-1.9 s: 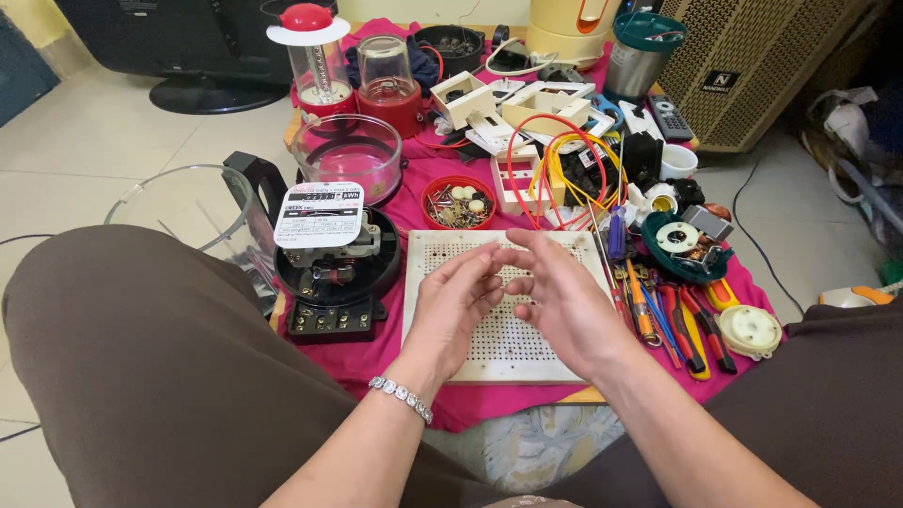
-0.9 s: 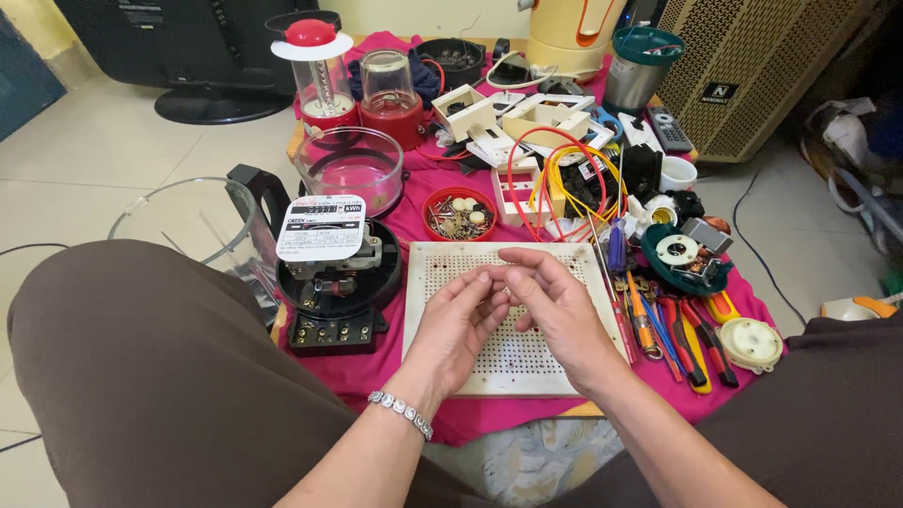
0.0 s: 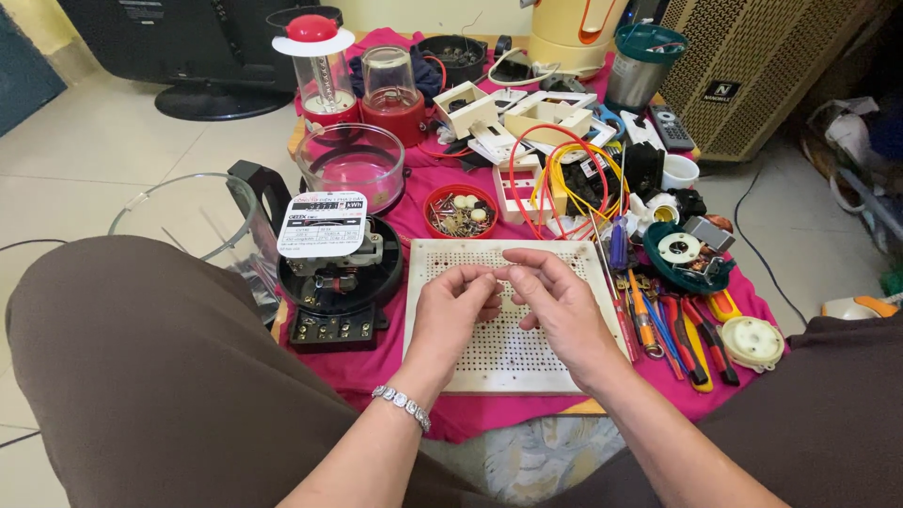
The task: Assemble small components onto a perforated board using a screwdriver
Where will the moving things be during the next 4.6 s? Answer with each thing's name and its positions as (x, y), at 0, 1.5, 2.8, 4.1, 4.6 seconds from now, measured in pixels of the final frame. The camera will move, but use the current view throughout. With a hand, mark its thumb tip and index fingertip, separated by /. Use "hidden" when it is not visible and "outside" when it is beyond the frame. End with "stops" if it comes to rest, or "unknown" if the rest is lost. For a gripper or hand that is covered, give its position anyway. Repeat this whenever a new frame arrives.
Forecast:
left hand: (491, 281)/(499, 278) (483, 287)/(498, 293) (498, 305)/(506, 298) (497, 287)/(505, 302) (500, 297)/(506, 291)
right hand: (512, 269)/(504, 252) (534, 274)/(521, 270) (515, 301)/(508, 277) (524, 280)/(519, 269) (519, 282)/(520, 269)

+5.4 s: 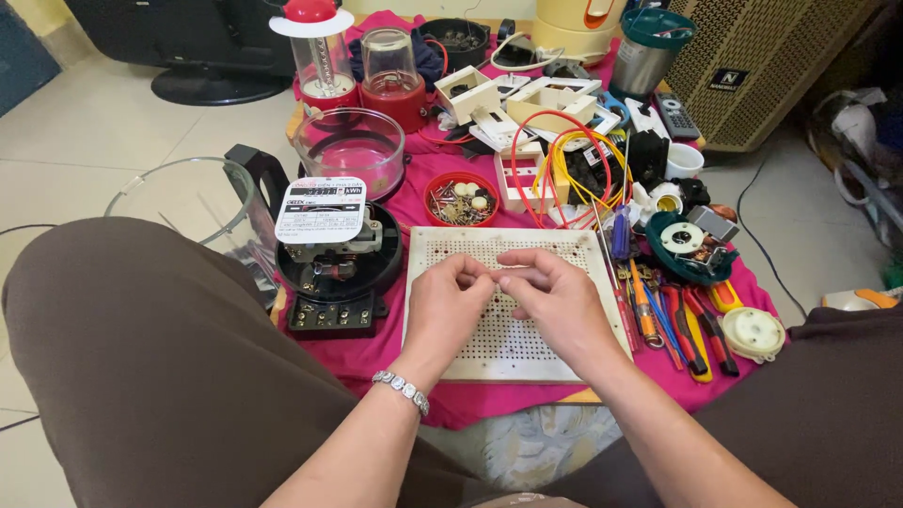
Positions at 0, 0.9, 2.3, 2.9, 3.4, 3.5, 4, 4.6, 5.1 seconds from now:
small white cotton wad: hidden hidden hidden hidden hidden hidden (414, 93) (750, 161) (699, 167)
left hand: (483, 283)/(488, 284) (491, 281)/(503, 279) (473, 267)/(481, 270) (439, 216)/(438, 214) (436, 191)/(432, 174) (433, 188)/(429, 171) (438, 200)/(437, 182) (532, 210)/(539, 192) (604, 215)/(609, 204)
right hand: (501, 283)/(499, 260) (519, 272)/(513, 258) (519, 262)/(509, 272) (472, 195)/(469, 187) (437, 106)/(433, 80) (435, 106)/(432, 91) (427, 102)/(428, 101) (749, 172)/(756, 166) (701, 171)/(701, 160)

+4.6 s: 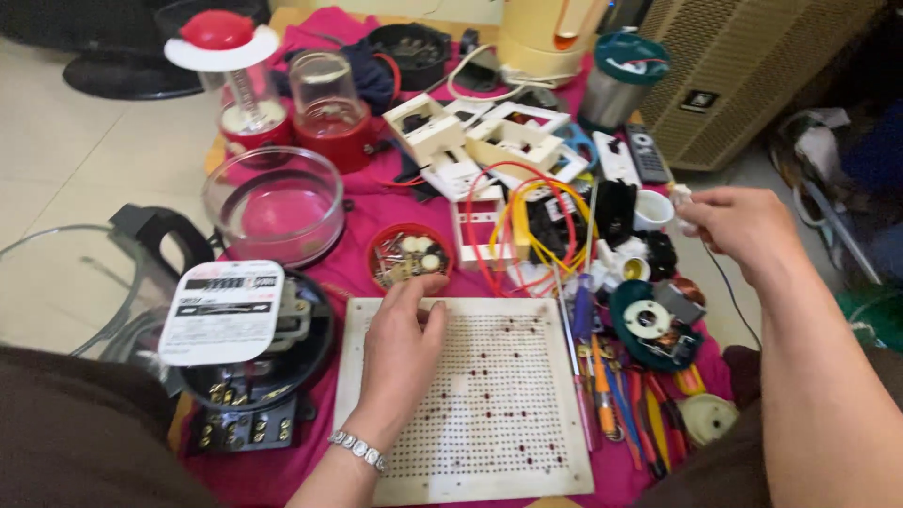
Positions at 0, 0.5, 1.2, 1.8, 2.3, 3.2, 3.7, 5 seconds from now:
small white cotton wad: (681, 199) (631, 196) (597, 179) (602, 183) (595, 188) (603, 181) (600, 185) (358, 329)
left hand: (442, 313)/(449, 285) (529, 301)/(534, 283) (489, 305)/(497, 290) (470, 313)/(480, 294) (467, 313)/(477, 296) (467, 316)/(475, 299) (468, 314)/(476, 299) (334, 398)/(335, 349)
right hand: (682, 213)/(688, 203) (633, 201)/(632, 187) (602, 179)/(597, 171) (602, 183)/(604, 177) (593, 189)/(594, 183) (606, 180)/(603, 175) (605, 186)/(604, 185) (362, 337)/(364, 328)

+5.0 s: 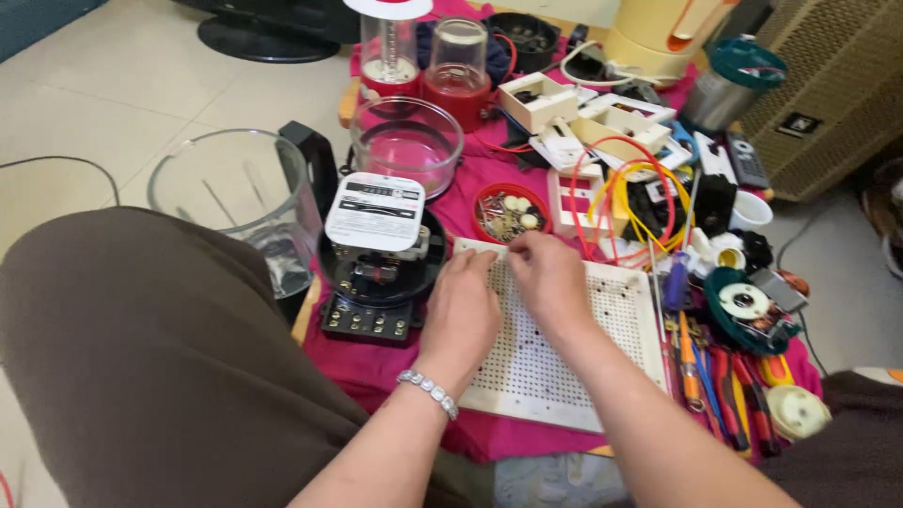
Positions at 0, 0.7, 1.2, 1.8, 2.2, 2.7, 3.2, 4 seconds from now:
small white cotton wad: (508, 251) (512, 252) (541, 258) (579, 271) (606, 280) (639, 291) (615, 296) (572, 306)
left hand: (485, 293)/(496, 256) (461, 294)/(458, 236) (448, 292)/(461, 241) (482, 310)/(490, 284) (487, 308)/(488, 277) (488, 312)/(492, 282) (511, 324)/(486, 285) (510, 320)/(492, 279)
right hand: (511, 258)/(511, 253) (515, 259)/(515, 254) (546, 265)/(547, 260) (585, 275)/(584, 271) (641, 286)/(637, 283) (655, 299)/(644, 296) (625, 320)/(616, 313) (579, 317)/(569, 304)

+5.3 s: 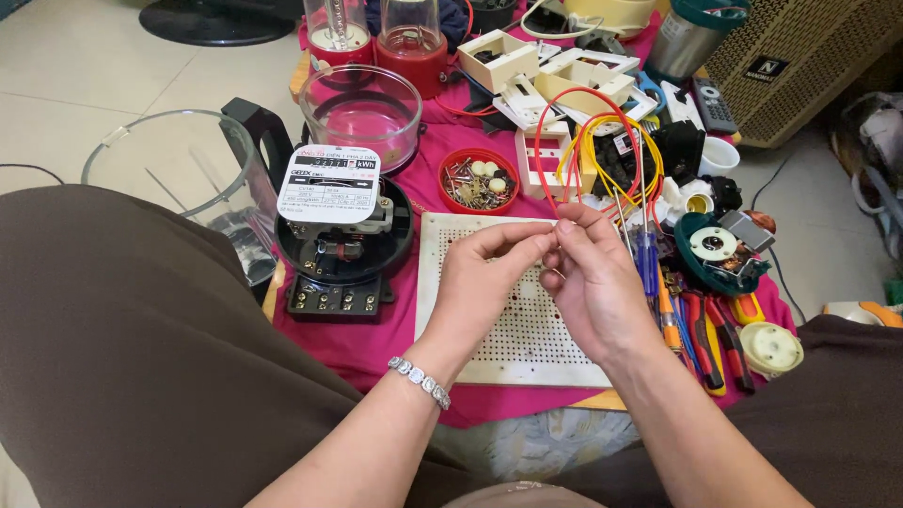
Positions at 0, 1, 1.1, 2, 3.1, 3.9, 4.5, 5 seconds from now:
small white cotton wad: (555, 230) (547, 224) (546, 224) hidden hidden (600, 222) hidden hidden
left hand: (553, 244)/(558, 226) (533, 239)/(541, 217) (535, 242)/(543, 220) (475, 286)/(449, 245) (519, 348)/(452, 255) (520, 355)/(455, 257) (518, 356)/(452, 259) (522, 348)/(455, 254)
right hand: (560, 218)/(561, 205) (557, 217)/(560, 206) (557, 218)/(558, 207) (497, 224)/(497, 216) (465, 221)/(465, 217) (610, 224)/(607, 220) (580, 256)/(573, 249) (541, 245)/(533, 235)

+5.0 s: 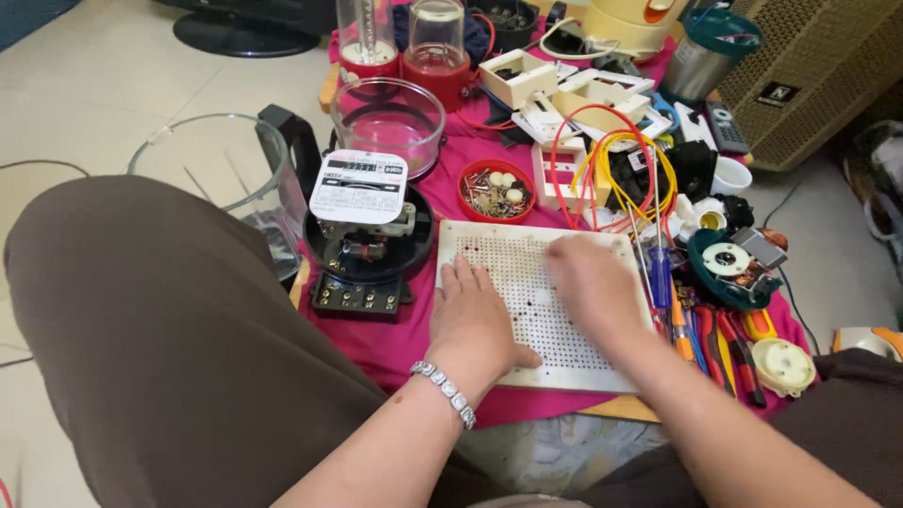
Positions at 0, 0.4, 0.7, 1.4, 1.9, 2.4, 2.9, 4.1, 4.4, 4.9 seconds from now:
white perforated board: (542, 306) (542, 306) (542, 306) (542, 306) (541, 309) (547, 295) (544, 293) (548, 287) (549, 289) (543, 283)
left hand: (536, 363)/(473, 268) (533, 361)/(472, 268) (528, 355)/(470, 266) (477, 264)/(440, 251) (497, 275)/(443, 258) (452, 245)/(450, 233) (441, 248)/(443, 237) (445, 230)/(449, 234) (443, 233)/(442, 227) (440, 236)/(439, 228)
right hand: (557, 263)/(550, 253) (525, 253)/(519, 246) (495, 274)/(499, 271) (559, 289)/(555, 285) (565, 287)/(561, 279) (559, 263)/(559, 255) (459, 242)/(453, 237) (450, 330)/(446, 320) (458, 260)/(455, 256) (533, 288)/(532, 284)

